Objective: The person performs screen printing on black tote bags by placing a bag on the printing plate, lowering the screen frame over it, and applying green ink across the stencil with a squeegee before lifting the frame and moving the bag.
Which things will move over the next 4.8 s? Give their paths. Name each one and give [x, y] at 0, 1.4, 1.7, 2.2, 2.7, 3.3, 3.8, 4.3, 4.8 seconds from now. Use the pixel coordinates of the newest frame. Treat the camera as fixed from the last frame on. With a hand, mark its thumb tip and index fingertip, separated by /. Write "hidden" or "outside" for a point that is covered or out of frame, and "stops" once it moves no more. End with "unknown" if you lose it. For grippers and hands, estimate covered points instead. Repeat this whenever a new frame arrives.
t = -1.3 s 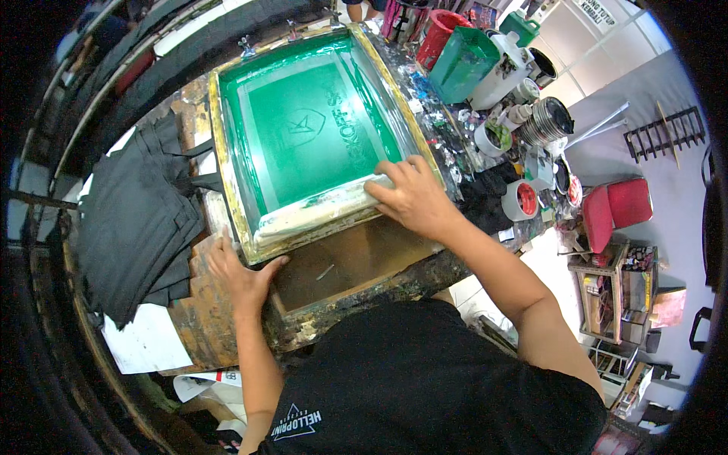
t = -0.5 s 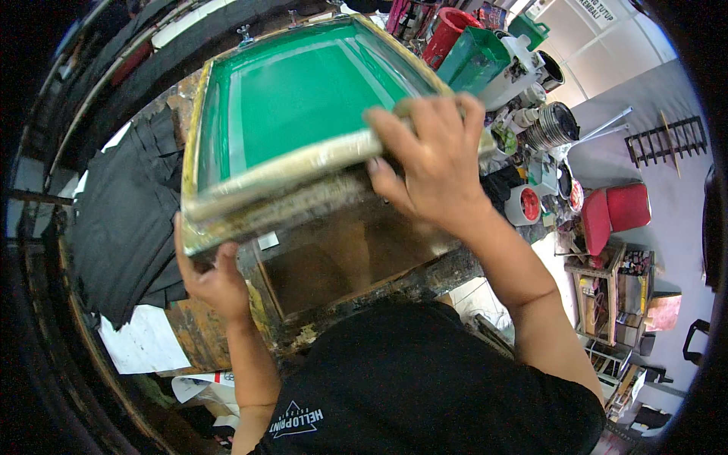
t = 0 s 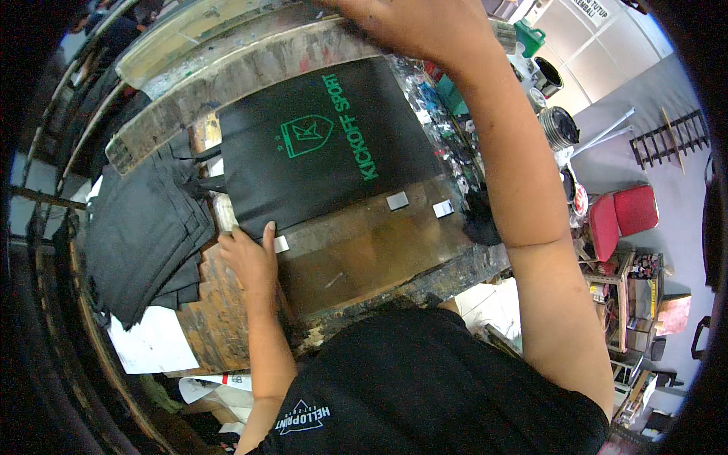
wooden screen frame with green mesh: [279, 55] [253, 46] [258, 42] [260, 63] [266, 54] [285, 38] [294, 37] [253, 62] [318, 139]
wooden squeegee: [233, 20] outside outside [272, 0] [267, 0] outside [239, 6] [297, 114] [331, 178]
black tote bag: [324, 146] [145, 172] [104, 113] stops
black tote bag: [148, 233] [148, 233] [148, 233] [119, 241] [200, 202] [322, 138] [334, 146] [328, 154] hidden
left hand: [266, 227]/[235, 227] [99, 196]/[89, 195] [166, 253]/[151, 238] [161, 259]/[153, 241] [278, 217]/[274, 191] [397, 217]/[382, 163] [416, 227]/[394, 170] [296, 162]/[259, 135] [295, 254]/[246, 230]
right hand: outside outside outside outside outside outside outside outside [369, 183]/[345, 148]

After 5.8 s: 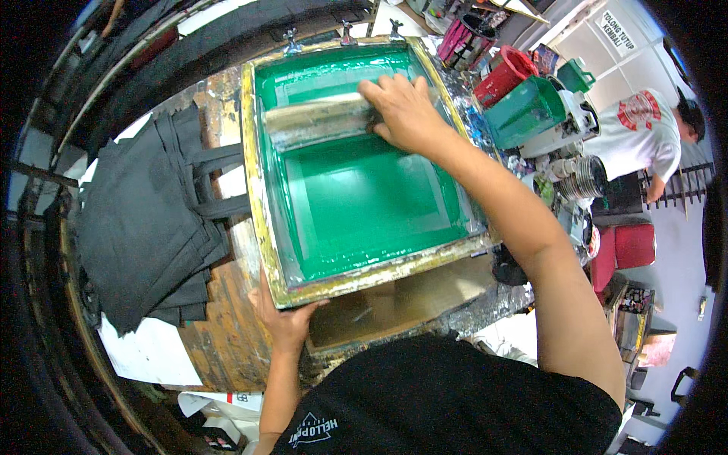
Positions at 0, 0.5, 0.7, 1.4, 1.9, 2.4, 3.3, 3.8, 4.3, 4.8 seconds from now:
wooden squeegee: [339, 117] [323, 57] [332, 47] [325, 55] [323, 59] [318, 99] [350, 80] [351, 54] [386, 82] [419, 119]
right hand: [379, 121]/[364, 90] [347, 64]/[334, 33] [356, 57]/[345, 25] [355, 53]/[338, 27] [343, 62]/[333, 40] [338, 94]/[324, 74] [387, 75]/[366, 47] [386, 59]/[378, 39] [407, 97]/[410, 76] [440, 140]/[446, 124]

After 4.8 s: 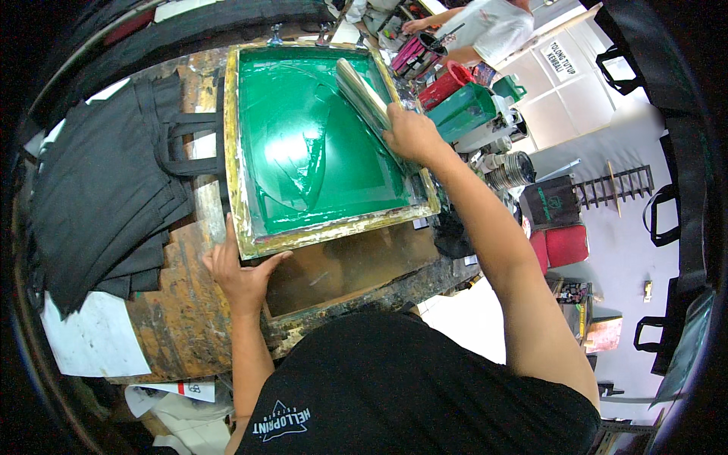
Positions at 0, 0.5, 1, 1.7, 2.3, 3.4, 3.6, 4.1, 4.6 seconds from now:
wooden screen frame with green mesh: [321, 142] [321, 140] [318, 143] [341, 135] [341, 135] [341, 135] [341, 135] [331, 138] [367, 100]
wooden squeegee: [373, 111] [346, 136] [310, 68] [306, 58] [311, 64] [339, 206] [337, 209] [345, 217] [380, 131]
left hand: [289, 255]/[229, 213] [286, 253]/[227, 213] [277, 260]/[224, 222] [287, 123]/[258, 71] [298, 66]/[271, 59] [321, 219]/[289, 212] [319, 245]/[289, 206] [259, 272]/[218, 232] [247, 189]/[189, 156]
right hand: [390, 129]/[395, 117] [346, 146]/[363, 138] [338, 78]/[333, 61] [331, 59]/[319, 51] [345, 72]/[341, 55] [384, 200]/[377, 190] [386, 209]/[373, 192] [386, 225]/[374, 202] [407, 144]/[431, 105]

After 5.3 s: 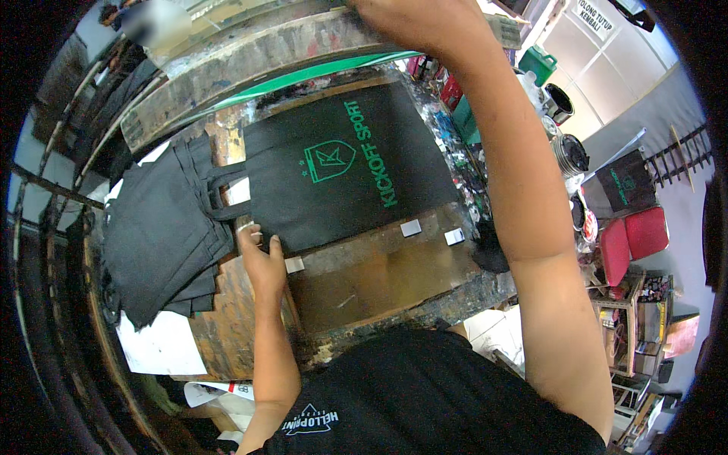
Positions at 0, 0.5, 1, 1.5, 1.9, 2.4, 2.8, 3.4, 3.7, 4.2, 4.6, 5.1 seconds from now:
wooden screen frame with green mesh: [284, 55] [298, 53] [311, 48] [303, 55] [305, 67] [294, 82] [289, 85] [281, 67] [296, 68] [286, 72] [318, 151] [334, 169]
wooden squeegee: [256, 17] [267, 20] [297, 5] [284, 10] [287, 21] [275, 38] [263, 42] [260, 36] [272, 31] [245, 47] [299, 114] [339, 179]
black tote bag: [347, 165] [253, 199] [181, 207] stops
black tote bag: [159, 233] [159, 233] [159, 233] [159, 233] [159, 233] [159, 239] [159, 244] [306, 182] [341, 170] [342, 175] [339, 223] hidden
left hand: [273, 236]/[258, 231] [133, 218]/[131, 213] [185, 253]/[180, 253] [253, 268]/[245, 264] [225, 250]/[195, 233] [202, 278]/[195, 266] [187, 281]/[181, 272] [406, 228]/[388, 187] [434, 239]/[418, 190] [443, 243]/[423, 193] [244, 210]/[226, 189] [310, 276]/[258, 249]
right hand: outside outside outside [352, 3]/outside [339, 10]/outside [333, 15]/outside [316, 12]/[371, 14] outside outside outside [347, 109]/[374, 72] [387, 185]/[379, 150]

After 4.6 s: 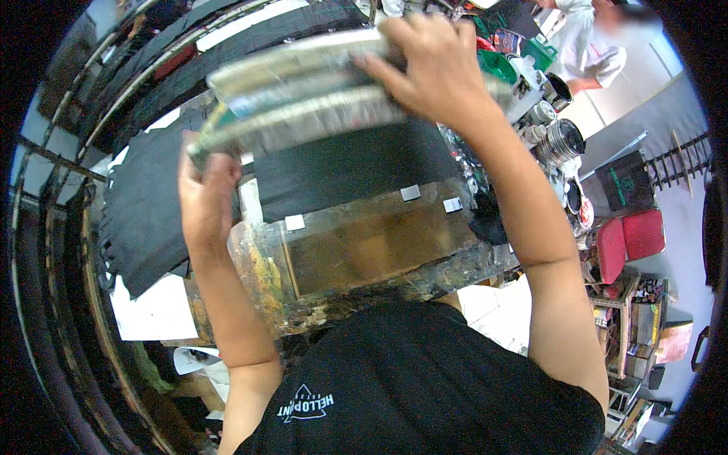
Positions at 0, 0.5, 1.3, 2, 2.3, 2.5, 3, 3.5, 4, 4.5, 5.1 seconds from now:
wooden screen frame with green mesh: [330, 108] [342, 133] [343, 139] [347, 133] [347, 133] [347, 133] [347, 133] [347, 133] [346, 132] [343, 112] [304, 37]
wooden squeegee: [318, 66] [346, 141] [330, 106] [322, 60] [318, 63] [322, 67] [332, 108] [351, 189] [358, 206] [344, 163] [281, 5]
black tote bag: [347, 168] hidden hidden hidden hidden hidden hidden hidden hidden hidden [349, 131]
left hand: [255, 155]/[238, 138] [311, 238]/[261, 209] [313, 254]/[262, 223] [296, 219]/[253, 180] [310, 73]/[281, 58] [318, 70]/[289, 67] [328, 117]/[294, 115] [347, 199]/[310, 197] [303, 250]/[270, 219] [281, 221]/[233, 197] [286, 206]/[261, 200]
right hand: [362, 63]/[388, 37] [393, 150]/[387, 115] [369, 108]/[358, 80] [346, 60]/[338, 39] [346, 60]/[339, 51] [349, 65]/[341, 49] [370, 111]/[360, 94] [393, 181]/[386, 173] [379, 225]/[386, 191] [364, 177]/[393, 138] outside

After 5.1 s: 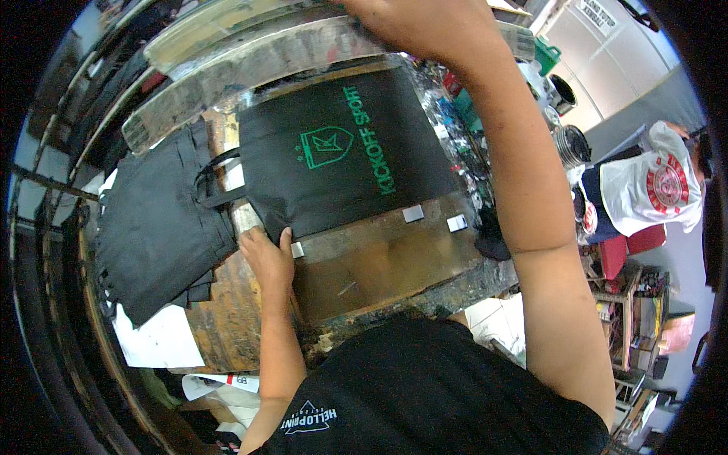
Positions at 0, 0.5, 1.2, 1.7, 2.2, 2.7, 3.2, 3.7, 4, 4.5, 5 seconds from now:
wooden screen frame with green mesh: [284, 55] [290, 34] [291, 40] [293, 43] [294, 44] [296, 56] [314, 48] [302, 44] [303, 44] [280, 44] [293, 48]
wooden squeegee: [250, 23] [250, 1] outside [272, 2] [273, 3] [268, 10] [268, 9] [257, 2] outside outside outside
black tote bag: [341, 148] [258, 174] [149, 202] stops
black tote bag: [157, 225] [157, 225] [157, 225] [157, 225] [150, 278] [152, 274] [146, 225] [286, 163] [325, 156] [338, 152] [335, 162]
left hand: [281, 231]/[254, 226] [138, 177]/[136, 169] [179, 219]/[176, 213] [213, 262]/[200, 255] [187, 248]/[183, 228] [201, 249]/[201, 229] [197, 234]/[197, 214] [382, 198]/[386, 177] [378, 252]/[360, 201] [411, 244]/[382, 192] [409, 245]/[381, 201]

